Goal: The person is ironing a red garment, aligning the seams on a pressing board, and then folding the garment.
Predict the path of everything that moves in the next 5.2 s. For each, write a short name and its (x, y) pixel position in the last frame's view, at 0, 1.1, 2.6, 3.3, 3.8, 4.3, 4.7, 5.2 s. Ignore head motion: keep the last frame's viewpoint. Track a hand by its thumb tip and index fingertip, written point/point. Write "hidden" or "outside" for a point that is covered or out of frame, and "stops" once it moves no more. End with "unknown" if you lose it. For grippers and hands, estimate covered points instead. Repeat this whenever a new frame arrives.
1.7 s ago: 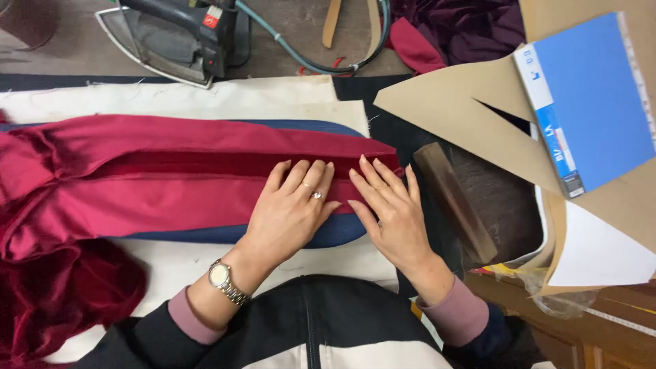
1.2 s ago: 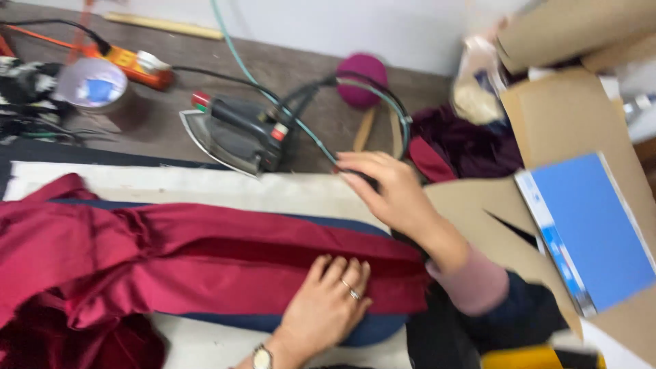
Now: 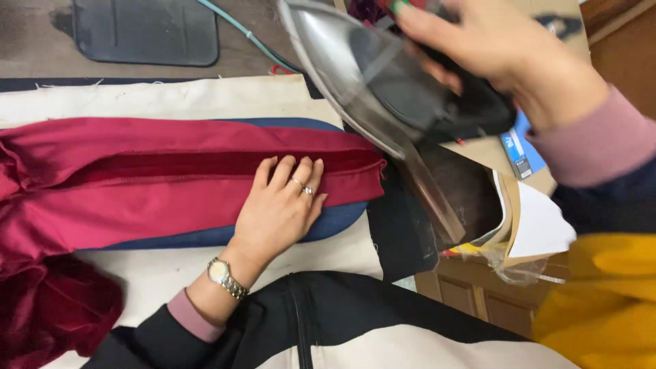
steam iron: (400, 77) (375, 174) (252, 135) (295, 150) (139, 159) (258, 162) (426, 170) (334, 47)
left hand: (325, 194)/(320, 160) (245, 198)/(224, 166) (62, 224)/(51, 174) (35, 222)/(15, 182) outside (15, 216)/(15, 177) (1, 214)/(20, 178) (27, 213)/(12, 173)
right hand: (398, 12)/(426, 62) (358, 173)/(406, 173) (168, 132)/(240, 121) (207, 156)/(277, 144) outside/(109, 149) (174, 174)/(257, 134) (393, 155)/(389, 142) outside/(344, 19)

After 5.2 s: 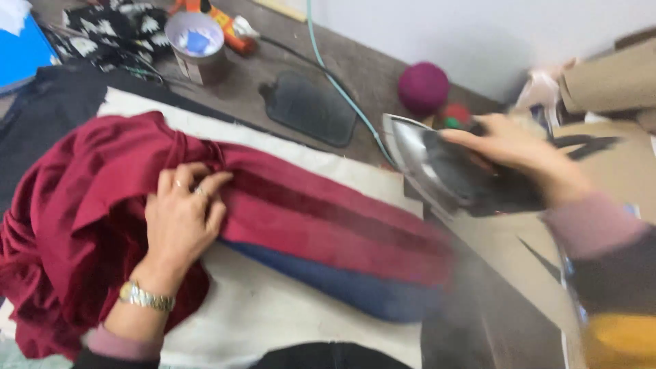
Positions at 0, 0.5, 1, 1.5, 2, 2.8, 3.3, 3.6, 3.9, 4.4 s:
steam iron: (456, 169) (302, 108) (310, 111) stops
red velvet garment: (144, 205) (144, 205) (144, 205) (144, 205) (144, 205) (144, 205) (184, 211) (153, 181) (129, 163) (134, 181)
left hand: (219, 200)/(227, 173) (216, 195)/(224, 170) (211, 198)/(232, 172) (433, 287)/(438, 245) (398, 259)/(397, 217) (178, 168)/(186, 155) (220, 183)/(206, 161) (77, 87)/(105, 88) outside outside
right hand: (441, 133)/(478, 157) (282, 81)/(308, 96) (443, 163)/(440, 160) (463, 296)/(492, 273) (414, 241)/(416, 204) (409, 242)/(412, 208) (383, 137)/(381, 134) (247, 123)/(224, 65) (186, 278)/(190, 267) (181, 271)/(207, 276)

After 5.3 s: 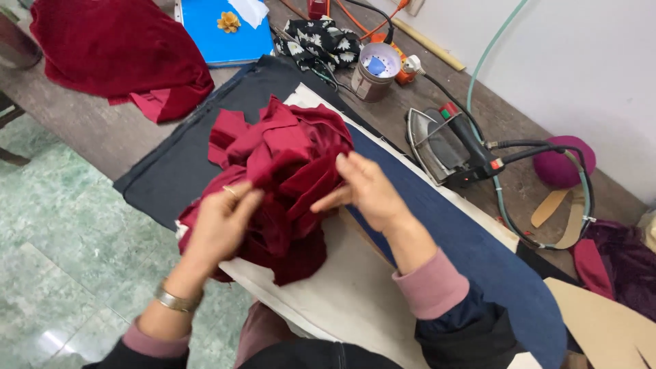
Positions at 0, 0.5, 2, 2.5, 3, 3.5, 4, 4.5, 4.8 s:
red velvet garment: (275, 184) (205, 111) (277, 157) (252, 150) (260, 147) (267, 142) (318, 172) (328, 174) (319, 177)
left hand: (257, 197)/(261, 192) outside (240, 169)/(259, 97) (290, 177)/(264, 131) (289, 111)/(291, 101) (323, 188)/(334, 152) (423, 295)/(437, 253) (294, 111)/(336, 97) (296, 128)/(311, 118)
right hand: (336, 160)/(326, 165) (290, 129)/(307, 103) (399, 155)/(399, 137) (323, 124)/(330, 91) (369, 103)/(370, 100) (372, 131)/(374, 122) (456, 179)/(464, 176) (447, 169)/(416, 147) (427, 171)/(419, 164)

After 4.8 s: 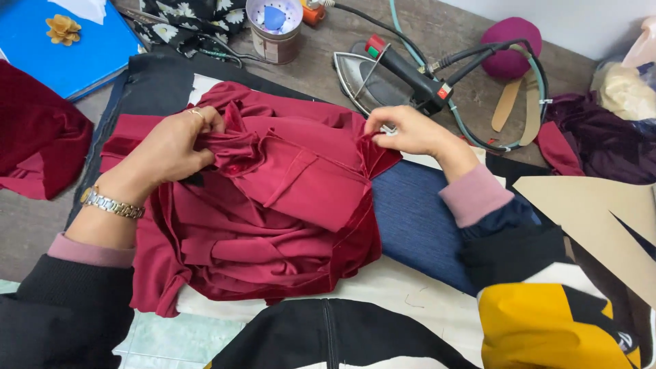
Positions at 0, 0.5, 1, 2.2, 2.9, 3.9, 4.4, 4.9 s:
red velvet garment: (261, 195) (252, 194) (267, 189) (275, 215) (268, 198) (262, 188) (257, 188) (255, 188)
left hand: (207, 158)/(220, 135) (169, 147)/(180, 136) (256, 126)/(249, 126) (424, 259)/(401, 272) (440, 268)/(435, 235) (372, 232)/(387, 217) (316, 177)/(327, 169) (325, 196)/(340, 175)
right hand: (374, 142)/(364, 136) (420, 170)/(410, 161) (396, 182)/(401, 175) (408, 173)/(402, 165) (394, 194)/(389, 176) (389, 187)/(383, 180) (402, 185)/(399, 186) (388, 174)/(390, 172)

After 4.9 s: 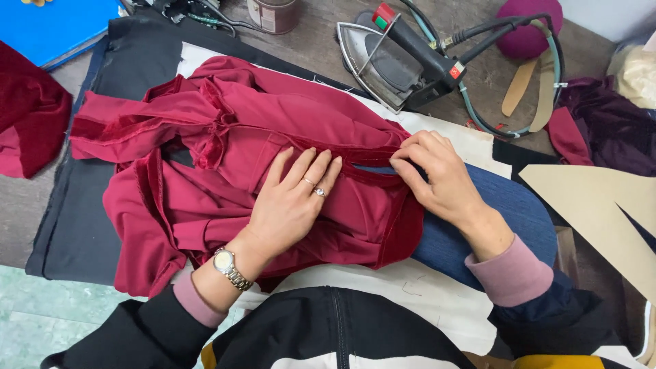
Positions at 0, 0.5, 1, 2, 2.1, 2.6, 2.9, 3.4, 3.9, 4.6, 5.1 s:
red velvet garment: (246, 174) (251, 176) (259, 177) (257, 180) (254, 181) (257, 185) (256, 187) (260, 177) (260, 174) (243, 167) (241, 173)
left hand: (322, 185)/(339, 162) (292, 174)/(300, 156) (230, 98)/(227, 99) (259, 99)/(251, 79) (282, 132)/(280, 113) (267, 147)/(270, 141) (268, 155)/(289, 140) (254, 174)/(263, 137) (256, 175)/(249, 129) (317, 192)/(311, 144) (329, 214)/(338, 171)
right hand: (392, 162)/(394, 160) (342, 185)/(332, 163) (337, 181)/(326, 166) (335, 179)/(323, 161) (337, 177)/(328, 161) (347, 175)/(334, 167) (348, 174)/(334, 169) (348, 177)/(332, 159) (348, 178)/(331, 165) (349, 181)/(344, 170) (321, 156)/(324, 151)

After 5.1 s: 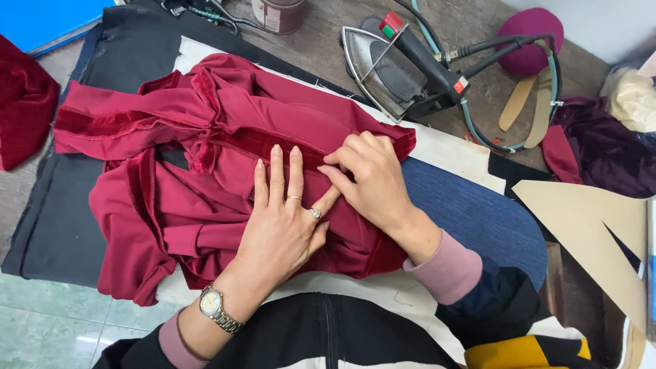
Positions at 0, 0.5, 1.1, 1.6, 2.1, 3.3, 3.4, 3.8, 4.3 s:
steam iron: (400, 70) (400, 70) (400, 70) (400, 67) (429, 53) (378, 172) (385, 180) (335, 166) (298, 159)
left hand: (327, 224)/(339, 182) (329, 226)/(347, 177) (353, 209)/(339, 152) (358, 222)/(361, 161) (356, 218)/(345, 159) (240, 172)/(238, 136) (237, 171)/(236, 136) (221, 171)/(228, 133) (182, 164)/(199, 126)
right hand: (323, 166)/(326, 161) (398, 143)/(402, 149) (363, 196)/(364, 150) (405, 54)/(413, 64) outside/(435, 28) (356, 172)/(400, 168) (367, 172)/(421, 170) (304, 154)/(364, 151) (263, 150)/(319, 143)

